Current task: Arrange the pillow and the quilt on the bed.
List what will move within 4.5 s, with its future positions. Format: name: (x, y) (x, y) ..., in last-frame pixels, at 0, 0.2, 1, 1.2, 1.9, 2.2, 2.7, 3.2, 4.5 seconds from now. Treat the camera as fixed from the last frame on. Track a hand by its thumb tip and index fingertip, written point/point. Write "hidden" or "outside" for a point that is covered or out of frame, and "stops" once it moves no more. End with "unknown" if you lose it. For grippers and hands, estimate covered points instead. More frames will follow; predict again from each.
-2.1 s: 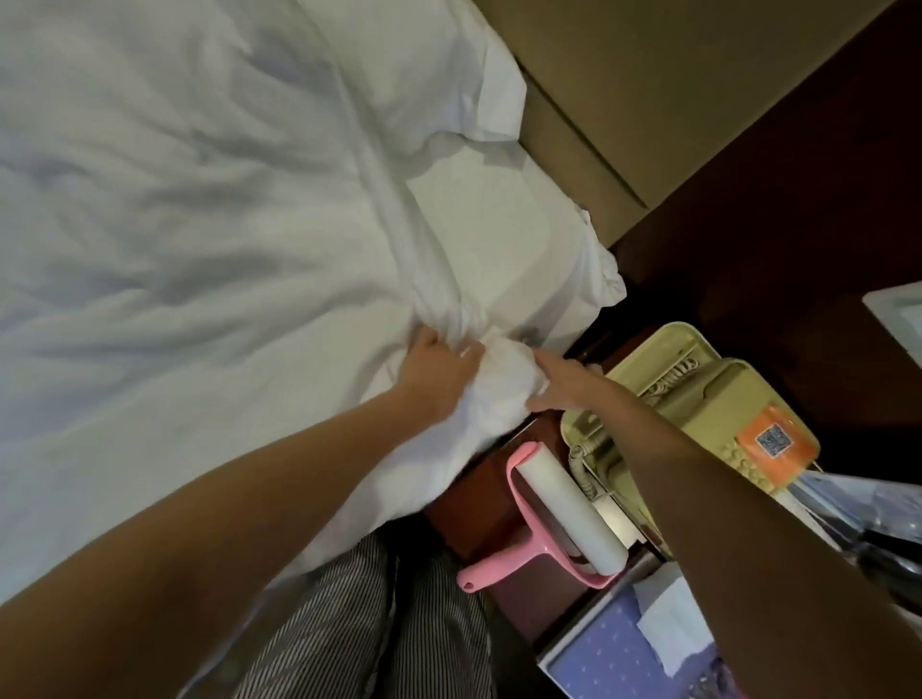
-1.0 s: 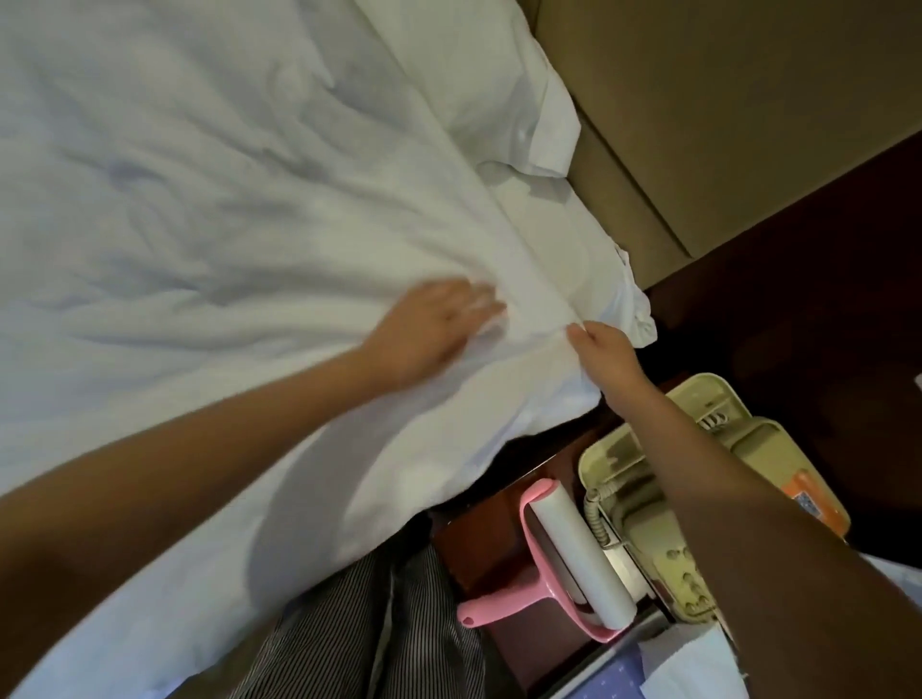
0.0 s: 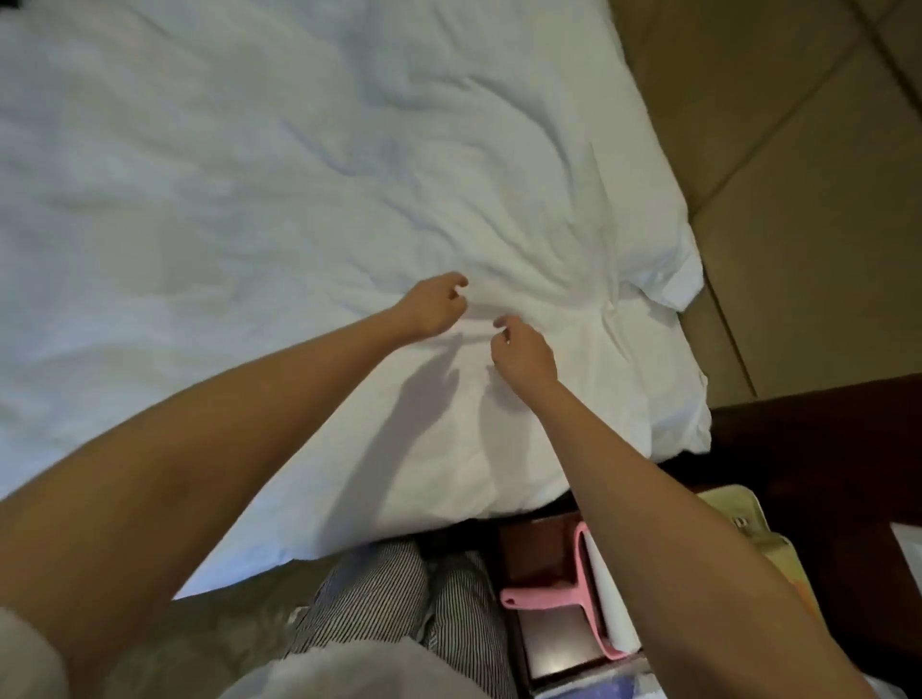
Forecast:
left hand: (459, 297)/(464, 283) (329, 311)/(339, 301) outside outside outside outside outside outside outside
right hand: (503, 334)/(496, 320) (383, 316)/(376, 307) outside outside outside outside outside outside outside

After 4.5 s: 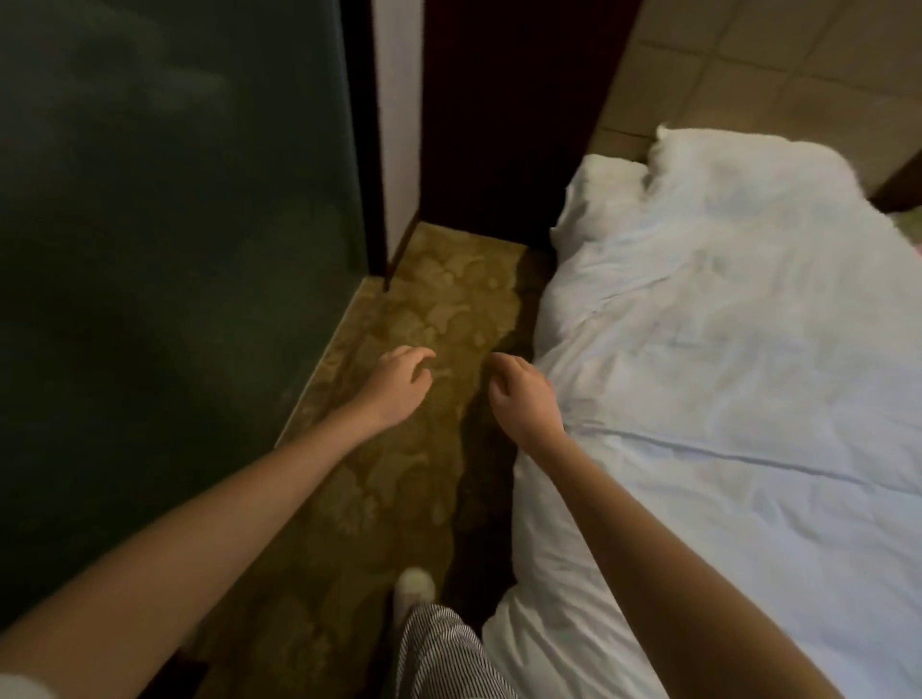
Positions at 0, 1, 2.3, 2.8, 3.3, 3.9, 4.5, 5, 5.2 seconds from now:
white quilt: (778, 432) (778, 432) (709, 166) (670, 116) (663, 135) (654, 95) (650, 95) (648, 115) (645, 99)
left hand: (428, 364)/(434, 350) (587, 141)/(588, 145) (632, 152)/(631, 161) (619, 109)/(611, 126) (608, 113)/(599, 135) (598, 70)/(587, 99) (594, 70)/(591, 91) (590, 98)/(589, 111) (580, 98)/(590, 105)
right hand: (493, 379)/(491, 352) (610, 152)/(611, 157) (631, 169)/(616, 192) unknown

